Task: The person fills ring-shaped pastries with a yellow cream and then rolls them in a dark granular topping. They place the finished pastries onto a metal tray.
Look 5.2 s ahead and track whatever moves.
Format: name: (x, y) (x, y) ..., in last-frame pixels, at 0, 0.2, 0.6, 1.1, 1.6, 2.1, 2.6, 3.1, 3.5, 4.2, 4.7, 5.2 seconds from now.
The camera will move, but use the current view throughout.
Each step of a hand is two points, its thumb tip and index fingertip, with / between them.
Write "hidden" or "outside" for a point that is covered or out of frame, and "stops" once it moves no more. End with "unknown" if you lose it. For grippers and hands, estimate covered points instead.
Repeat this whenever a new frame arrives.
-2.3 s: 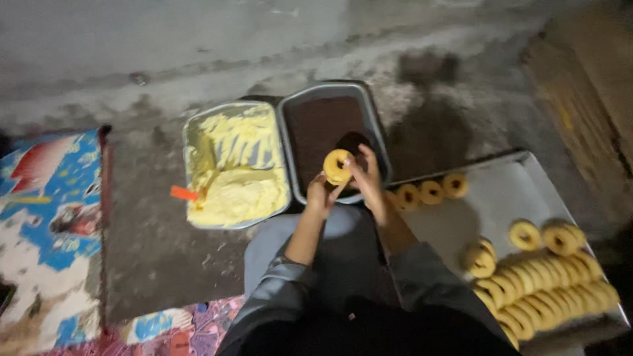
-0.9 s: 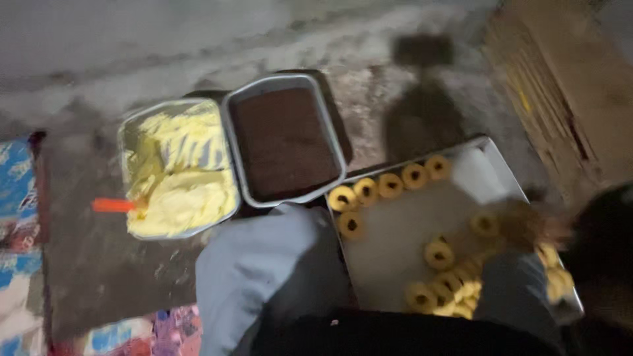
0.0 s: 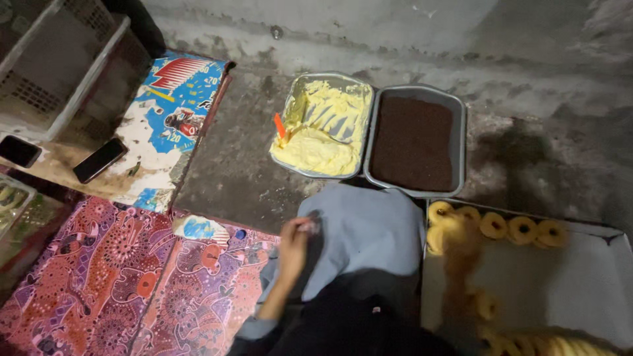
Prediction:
ring-shaped pastry: (450, 229) (358, 223) (322, 199) (320, 149) (324, 150) (318, 153) (301, 170) (308, 167) (422, 169) (398, 156) (563, 249) (589, 259)
ring-shaped pastry: (437, 239) (351, 230) (305, 206) (289, 186) (292, 180) (290, 180) (292, 180) (303, 176) (397, 159) (393, 165) hidden hidden
left hand: (301, 231)/(305, 224) (341, 213)/(350, 206) (292, 197)/(311, 189) (271, 181)/(289, 177) (277, 180)/(287, 172) (276, 179)/(288, 171) (280, 178)/(293, 168) (292, 170)/(307, 163) (394, 163)/(391, 158) (388, 160)/(399, 157) (371, 172)/(372, 163) (252, 222)/(249, 221)
right hand: (443, 222)/(468, 212) (348, 233)/(353, 207) (316, 196)/(316, 184) (309, 155)/(305, 145) (312, 156)/(308, 148) (307, 160)/(301, 152) (297, 178)/(292, 169) (313, 174)/(309, 166) (420, 166)/(420, 156) (412, 157)/(421, 142) (592, 246)/(578, 240) (611, 244)/(609, 243)

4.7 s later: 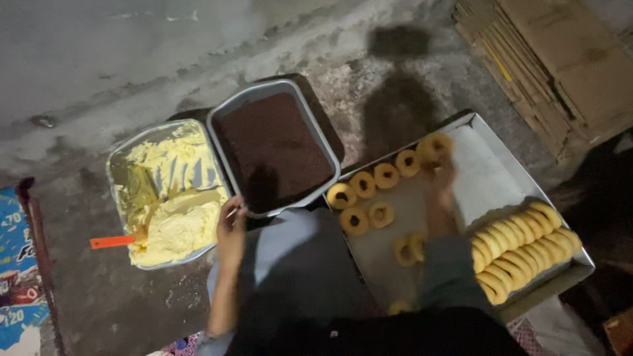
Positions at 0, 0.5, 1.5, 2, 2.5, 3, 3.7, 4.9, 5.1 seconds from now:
ring-shaped pastry: (435, 150) (456, 139) (436, 131) stops
ring-shaped pastry: (381, 214) (381, 214) (375, 213) (300, 235) (149, 284) (133, 271) (137, 260) (289, 160) (282, 167)
ring-shaped pastry: hidden hidden hidden (316, 216) (157, 295) (166, 280) (160, 282) (263, 182) (256, 172)
left hand: (243, 211)/(238, 200) (164, 344)/(162, 344) outside (216, 320)/(233, 294) (142, 307)/(150, 285) (148, 289)/(154, 270) (143, 297)/(152, 275) (259, 176)/(255, 169) (247, 174)/(256, 171)
right hand: (445, 149)/(434, 150) (457, 130)/(457, 129) (372, 208)/(382, 200) (307, 228)/(324, 206) (166, 289)/(146, 284) (153, 279)/(137, 278) (146, 273)/(136, 266) (300, 156)/(295, 153) (290, 165)/(283, 156)

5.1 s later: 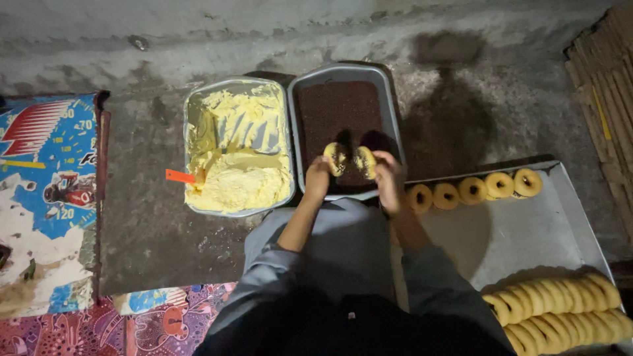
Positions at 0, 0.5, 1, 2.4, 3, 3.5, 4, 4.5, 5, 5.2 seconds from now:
ring-shaped pastry: (365, 162) (359, 162) (436, 228) (419, 218) stops
ring-shaped pastry: (335, 158) (352, 174) hidden hidden hidden hidden hidden hidden hidden hidden
ring-shaped pastry: hidden hidden hidden (390, 239) (241, 247) (235, 183) (227, 197) (220, 216) (270, 185) (303, 173)
ring-shaped pastry: hidden hidden hidden (396, 260) (227, 266) (219, 234) (221, 224) (219, 228) (250, 214) (280, 196)
left hand: (327, 158)/(335, 157) (340, 169)/(348, 167) (321, 194)/(311, 181) (338, 277)/(341, 259) (202, 264)/(209, 239) (195, 238)/(213, 224) (199, 231)/(214, 216) (202, 224)/(217, 209) (232, 216)/(244, 202) (263, 197)/(275, 187)
right hand: (374, 163)/(370, 153) (370, 162)/(372, 152) (441, 229)/(443, 229) (397, 259)/(408, 239) (242, 279)/(234, 262) (223, 197)/(217, 189) (223, 218)/(214, 209) (223, 228)/(214, 220) (265, 206)/(261, 197) (305, 190)/(302, 179)

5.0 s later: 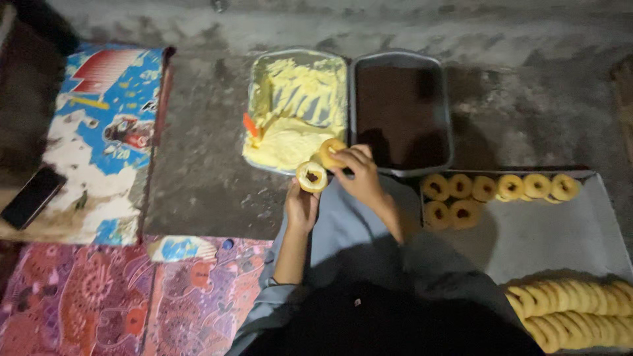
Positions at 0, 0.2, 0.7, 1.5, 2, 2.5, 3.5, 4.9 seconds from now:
ring-shaped pastry: (333, 153) (364, 149) (426, 146) (456, 165) (496, 222) (487, 219) stops
ring-shaped pastry: (312, 177) (341, 165) (388, 148) (445, 170) hidden hidden hidden hidden
ring-shaped pastry: hidden hidden hidden hidden hidden hidden (406, 232) (294, 143)
ring-shaped pastry: hidden hidden hidden hidden hidden hidden (390, 229) (274, 185)
left hand: (295, 175)/(306, 165) (326, 164)/(336, 157) (385, 152)/(386, 143) (404, 153)/(401, 149) (379, 152)/(378, 148) (362, 152)/(362, 147) (394, 225)/(390, 206) (258, 186)/(269, 176)
right hand: (332, 170)/(332, 160) (367, 163)/(368, 152) (438, 150)/(437, 145) (470, 168)/(458, 160) (508, 220)/(505, 219) (528, 301)/(538, 307) (394, 250)/(403, 235) (296, 156)/(287, 149)

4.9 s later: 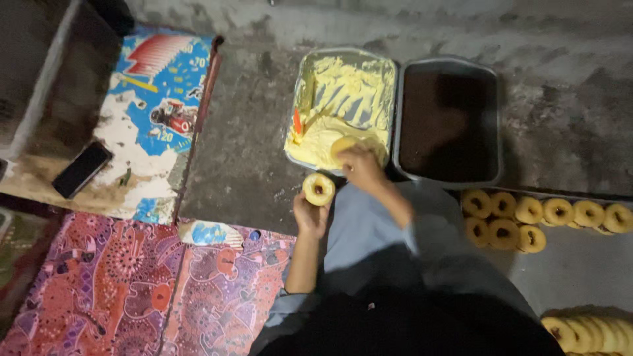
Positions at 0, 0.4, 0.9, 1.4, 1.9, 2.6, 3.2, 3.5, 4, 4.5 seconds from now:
ring-shaped pastry: (345, 149) (367, 191) (415, 213) (406, 186) (474, 150) (472, 161) (576, 261) (561, 246) stops
ring-shaped pastry: (318, 189) (353, 206) (404, 209) (386, 198) (443, 161) (458, 171) hidden hidden hidden hidden
ring-shaped pastry: hidden hidden hidden hidden hidden hidden hidden hidden (574, 346) (416, 207)
left hand: (303, 188)/(315, 179) (338, 196)/(358, 188) (400, 216)/(400, 206) (375, 192)/(389, 186) (435, 168)/(437, 163) (449, 163)/(459, 161) (417, 168)/(408, 149) (390, 178)/(381, 161) (404, 202)/(401, 187) (376, 200)/(380, 184)
right hand: (346, 163)/(338, 155) (376, 212)/(370, 199) (421, 222)/(422, 208) (416, 206)/(414, 193) (479, 148)/(478, 143) (483, 172)/(487, 163) (585, 258)/(588, 254) (568, 282)/(596, 284) (550, 334)/(567, 320) (412, 219)/(418, 197)

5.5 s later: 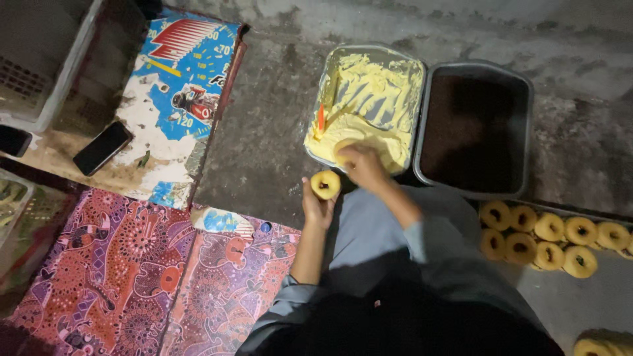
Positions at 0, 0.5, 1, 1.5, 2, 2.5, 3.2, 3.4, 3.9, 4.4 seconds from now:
ring-shaped pastry: (347, 152) (327, 172) (344, 170) (370, 179) (465, 166) (487, 175) (552, 212) outside (629, 289) (629, 289)
ring-shaped pastry: (325, 185) (322, 183) (330, 182) (356, 188) (420, 170) (445, 155) hidden hidden hidden hidden
left hand: (303, 178)/(323, 172) (307, 178)/(321, 169) (316, 181)/(329, 172) (347, 187)/(354, 178) (414, 176)/(415, 175) (436, 157)/(437, 155) (457, 184)/(458, 170) (400, 183)/(401, 170) (350, 199)/(352, 190) (352, 207)/(357, 200)
right hand: (344, 165)/(337, 155) (335, 182)/(329, 173) (343, 184)/(339, 173) (375, 190)/(373, 180) (456, 168)/(459, 158) (501, 176)/(495, 170) (557, 217)/(551, 209) outside outside outside

